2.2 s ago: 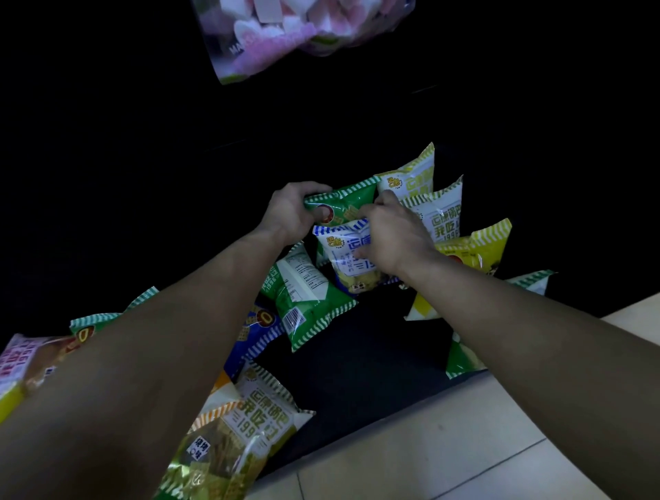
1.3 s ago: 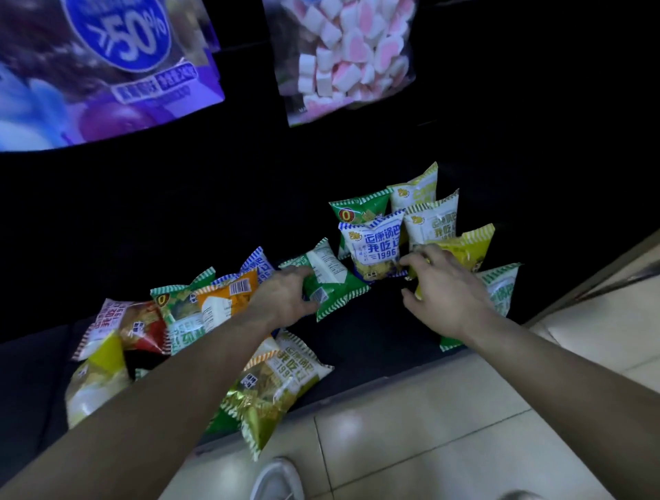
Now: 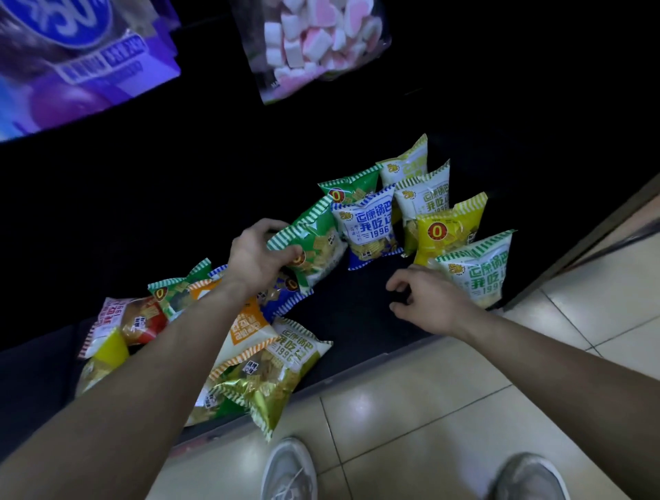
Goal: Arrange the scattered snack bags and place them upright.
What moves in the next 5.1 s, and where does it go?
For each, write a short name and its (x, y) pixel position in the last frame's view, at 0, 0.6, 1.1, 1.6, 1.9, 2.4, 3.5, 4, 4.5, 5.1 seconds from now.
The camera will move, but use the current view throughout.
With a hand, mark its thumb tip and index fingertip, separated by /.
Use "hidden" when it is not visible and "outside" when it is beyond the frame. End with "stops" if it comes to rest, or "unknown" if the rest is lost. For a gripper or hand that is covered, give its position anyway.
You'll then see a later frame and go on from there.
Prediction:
green and white snack bag: (313, 242) (377, 270) (360, 316) (364, 295) (360, 294) (359, 323) (367, 293) (384, 266) stops
left hand: (297, 246)/(283, 224) (367, 250)/(351, 234) (356, 294)/(351, 278) (334, 323)/(325, 284) (333, 323)/(325, 288) (338, 323)/(332, 294) (351, 297)/(336, 276) (379, 263)/(366, 242) (376, 260)/(365, 240) (371, 259)/(356, 232)
right hand: (388, 306)/(386, 288) (435, 331)/(432, 311) (372, 315)/(379, 253) (354, 310)/(367, 269) (372, 301)/(376, 266) (381, 317)/(378, 265) (388, 289)/(396, 260) (442, 281)/(443, 263) (455, 290)/(455, 274) (464, 289)/(465, 275)

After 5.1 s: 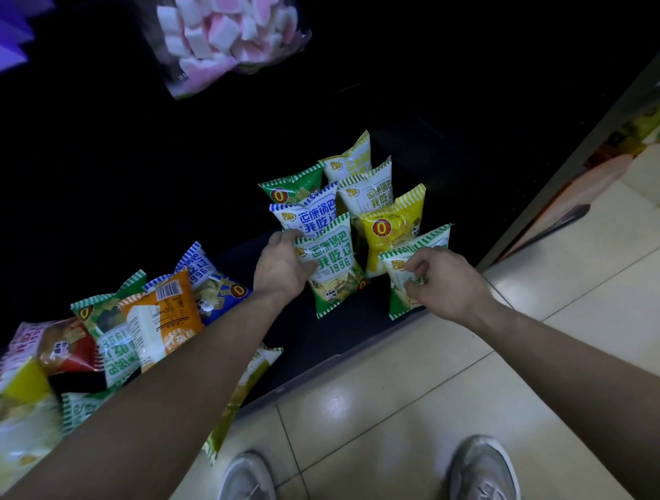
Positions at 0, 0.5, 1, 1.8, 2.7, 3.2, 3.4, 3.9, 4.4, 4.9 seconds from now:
yellow and white snack bag: (392, 228) (392, 228) (392, 228) (398, 225) (353, 153) (309, 160) (324, 170) (357, 218) (382, 258) (415, 273)
green and white snack bag: (415, 268) (415, 272) (418, 273) (413, 274) (404, 257) (392, 236) (391, 233) (396, 226) (401, 218) (401, 218)
left hand: (316, 260)/(300, 232) (315, 260)/(291, 222) (348, 252)/(330, 206) (406, 230)/(392, 192) (355, 161)/(328, 119) (315, 163)/(271, 137) (326, 184)/(286, 147) (341, 239)/(312, 198) (358, 291)/(337, 272) (352, 287)/(340, 268)
right hand: (406, 284)/(406, 270) (425, 282)/(429, 267) (439, 294)/(442, 264) (426, 288)/(418, 230) (422, 268)/(415, 223) (404, 242)/(408, 194) (389, 215)/(409, 169) (387, 224)/(415, 178) (397, 267)/(405, 202) (430, 266)/(390, 244)

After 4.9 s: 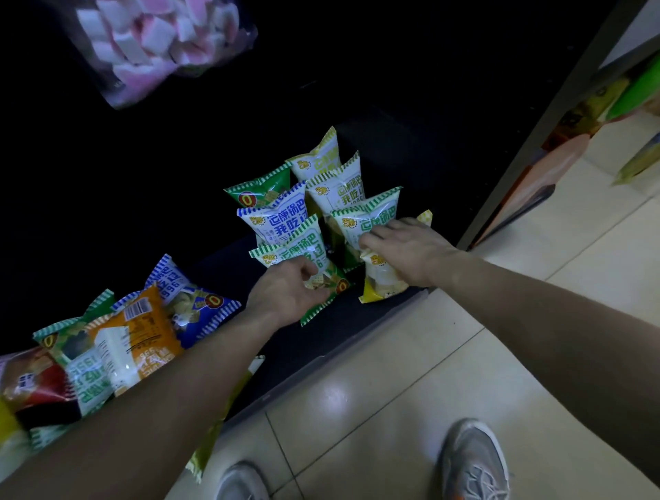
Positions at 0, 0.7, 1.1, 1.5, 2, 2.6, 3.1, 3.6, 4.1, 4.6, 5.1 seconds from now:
green and white snack bag: (260, 191) (260, 191) (260, 191) (266, 185) (270, 186) (193, 189) (159, 227) (248, 270) (309, 301) (308, 297) (294, 283)
blue and white snack bag: (276, 220) (276, 220) (276, 220) (276, 220) (270, 215) (263, 209) (244, 209) (244, 209) (244, 209) (244, 209) (253, 198)
green and white snack bag: (305, 264) (306, 268) (298, 275) (298, 275) (298, 275) (298, 275) (298, 275) (298, 275) (281, 252) (297, 235) (280, 227)
left hand: (328, 288)/(315, 269) (307, 288)/(295, 263) (255, 250)/(235, 228) (254, 188)/(241, 158) (277, 198)/(257, 165) (191, 199)/(167, 159) (136, 244)/(97, 197) (223, 311)/(202, 266) (267, 272)/(237, 248) (286, 246)/(264, 220) (264, 202)/(232, 182)
right hand: (404, 260)/(363, 241) (402, 282)/(366, 222) (319, 258)/(315, 205) (304, 278)/(264, 200) (306, 267)/(266, 202) (306, 265)/(260, 208) (226, 250)/(257, 183) (260, 269)/(282, 181) (324, 314)/(285, 263) (332, 286)/(285, 262) (318, 278)/(271, 250)

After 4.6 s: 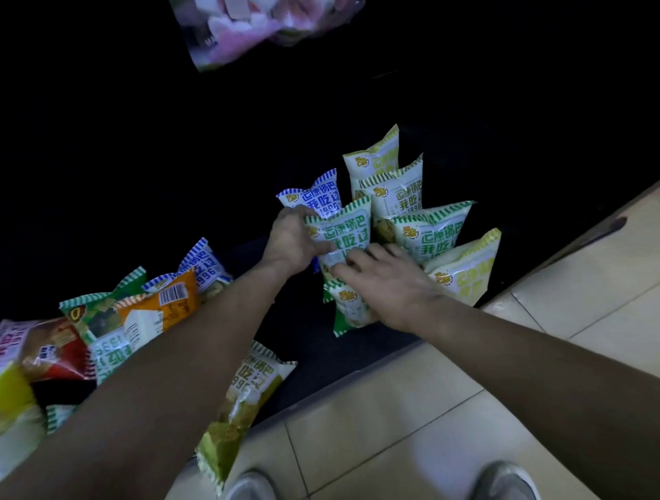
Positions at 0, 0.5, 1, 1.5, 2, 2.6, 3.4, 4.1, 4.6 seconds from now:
green and white snack bag: (354, 305) (338, 288) (338, 287) (334, 276) (325, 270) (324, 273) (341, 261) stops
blue and white snack bag: (313, 201) (316, 191) (317, 189) (319, 179) stops
green and white snack bag: (343, 235) (331, 225) (332, 224) (321, 215) stops
orange and white snack bag: (160, 312) (160, 312) (160, 312) (160, 312) (160, 312) (160, 312) (144, 338) (220, 354) (283, 331)
left hand: (334, 246)/(312, 215) (316, 196)/(283, 170) (312, 195)/(282, 180) (308, 198)/(284, 167) (306, 198)/(300, 184) (222, 261)/(207, 230) (164, 382)/(121, 328) (111, 320)/(116, 321) (200, 290)/(196, 301)
right hand: (384, 298)/(337, 265) (367, 287)/(322, 249) (364, 287)/(321, 246) (362, 274)/(318, 235) (346, 271)/(313, 229) (314, 278)/(306, 211) (187, 391)/(186, 317) (222, 249)/(231, 278) (388, 246)/(392, 249)

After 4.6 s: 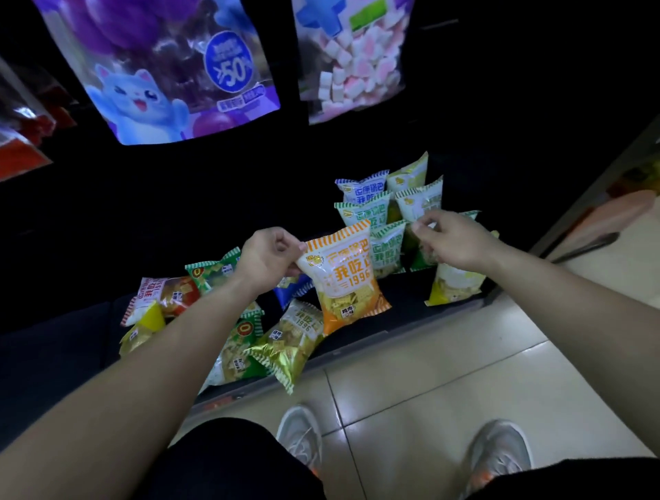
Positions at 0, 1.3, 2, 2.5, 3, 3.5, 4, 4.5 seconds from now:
yellow and white snack bag: (459, 278) (460, 268) (467, 266) stops
orange and white snack bag: (343, 276) (403, 279) (403, 286) (393, 275) stops
gold and white snack bag: (289, 342) (289, 342) (289, 342) (296, 342) (299, 327) (306, 305) (293, 212) (308, 215)
left hand: (301, 245)/(297, 252) (377, 254)/(377, 258) (294, 293)/(282, 278) (281, 349)/(268, 328) (291, 353)/(274, 317) (297, 311)/(279, 278) (288, 216)/(265, 197) (304, 214)/(291, 195)
right hand: (411, 224)/(414, 230) (458, 279)/(464, 270) (377, 271)/(377, 251) (303, 322)/(326, 312) (304, 328)/(309, 303) (313, 307)/(301, 268) (366, 225)/(372, 206) (370, 233)/(373, 217)

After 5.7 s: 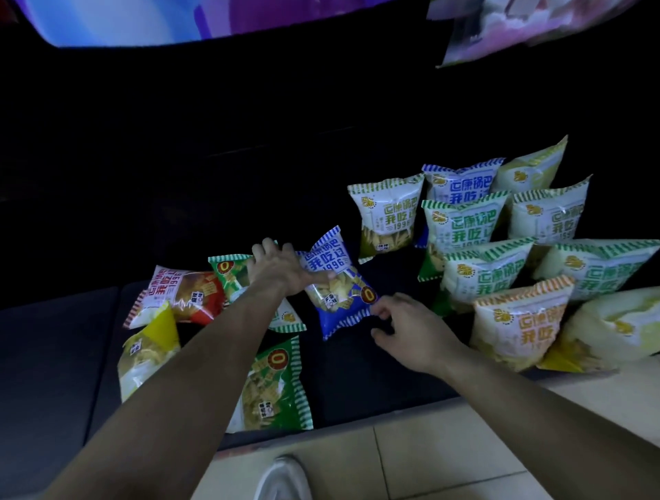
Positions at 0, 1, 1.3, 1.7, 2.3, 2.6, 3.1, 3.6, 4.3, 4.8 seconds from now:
orange and white snack bag: (519, 325) (519, 325) (519, 325) (519, 325) (519, 325) (519, 325) (519, 325) (519, 325) (519, 325) (524, 342)
blue and white snack bag: (337, 283) (352, 299) (392, 264) (412, 259) (404, 255) stops
green and white snack bag: (266, 392) (266, 392) (266, 392) (266, 392) (266, 392) (266, 392) (254, 384) (274, 370) (326, 339) (400, 302)
left hand: (338, 275)/(287, 247) (346, 312)/(332, 265) (386, 275)/(375, 226) (401, 264)/(391, 218) (369, 268)/(341, 212) (238, 357)/(223, 319) (225, 411)/(184, 355) (242, 406)/(226, 382) (312, 361)/(299, 306) (402, 312)/(400, 265)
right hand: (370, 327)/(370, 308) (379, 319)/(384, 288) (477, 285)/(472, 253) (532, 292)/(525, 269) (490, 289)/(485, 260) (359, 348)/(359, 313) (254, 413)/(289, 359) (281, 398)/(316, 334) (409, 340)/(412, 293) (575, 328)/(569, 278)

